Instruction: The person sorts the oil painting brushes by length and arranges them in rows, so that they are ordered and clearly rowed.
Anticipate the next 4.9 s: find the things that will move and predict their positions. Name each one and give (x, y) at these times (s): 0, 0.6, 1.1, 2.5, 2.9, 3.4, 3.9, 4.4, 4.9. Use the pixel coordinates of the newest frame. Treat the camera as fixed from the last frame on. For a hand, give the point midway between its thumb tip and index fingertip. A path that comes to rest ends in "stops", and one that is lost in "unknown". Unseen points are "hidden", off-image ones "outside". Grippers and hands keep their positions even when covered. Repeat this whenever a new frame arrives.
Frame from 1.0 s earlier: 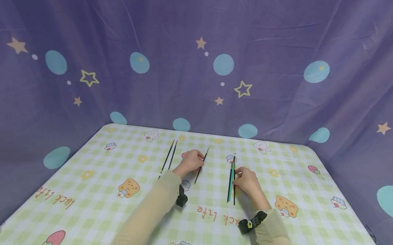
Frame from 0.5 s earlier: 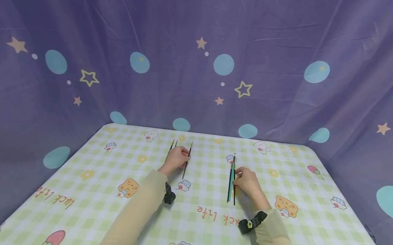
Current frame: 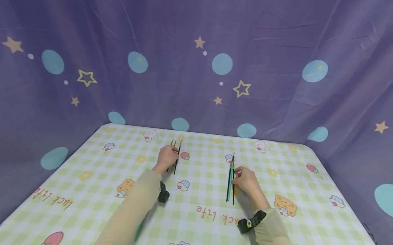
thin black paintbrush: (228, 182) (228, 182) (228, 182) (228, 182) (228, 182) (228, 182) (228, 182) (228, 182) (222, 177)
left hand: (174, 153) (172, 152) (172, 152) (194, 159) (208, 165) (222, 170) (225, 172) (224, 172) (220, 168)

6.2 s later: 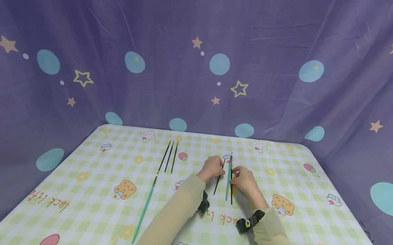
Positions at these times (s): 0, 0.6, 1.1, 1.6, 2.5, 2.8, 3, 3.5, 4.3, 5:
thin black paintbrush: (219, 176) (211, 172) (200, 166) (190, 161) (180, 157) stops
left hand: (218, 170) (210, 164) (199, 156) (188, 151) (178, 150) (179, 150) (179, 150) (178, 150) (196, 160) (216, 172)

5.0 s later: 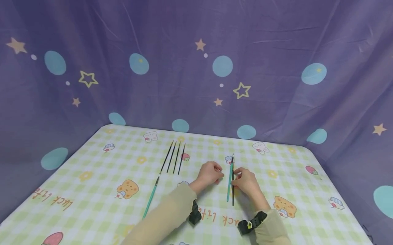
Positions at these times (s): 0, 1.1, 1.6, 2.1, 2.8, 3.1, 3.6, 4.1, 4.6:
long green paintbrush: (230, 177) (228, 175) (226, 174) (221, 176) (204, 182) (196, 185) (183, 189) (167, 197) (160, 203)
left hand: (218, 173) (224, 173) (223, 174) (219, 172) (201, 177) (194, 180) (181, 184) (166, 191) (157, 198)

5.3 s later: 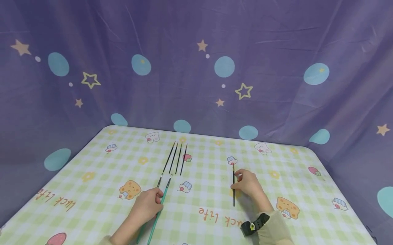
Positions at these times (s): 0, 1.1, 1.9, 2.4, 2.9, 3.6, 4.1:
black paintbrush with gold tip: (234, 185) (234, 183) (207, 171) (194, 163) (191, 159) (189, 159) (188, 160)
right hand: (229, 180) (228, 179) (203, 168) (190, 159) (187, 155) (184, 157) (185, 158)

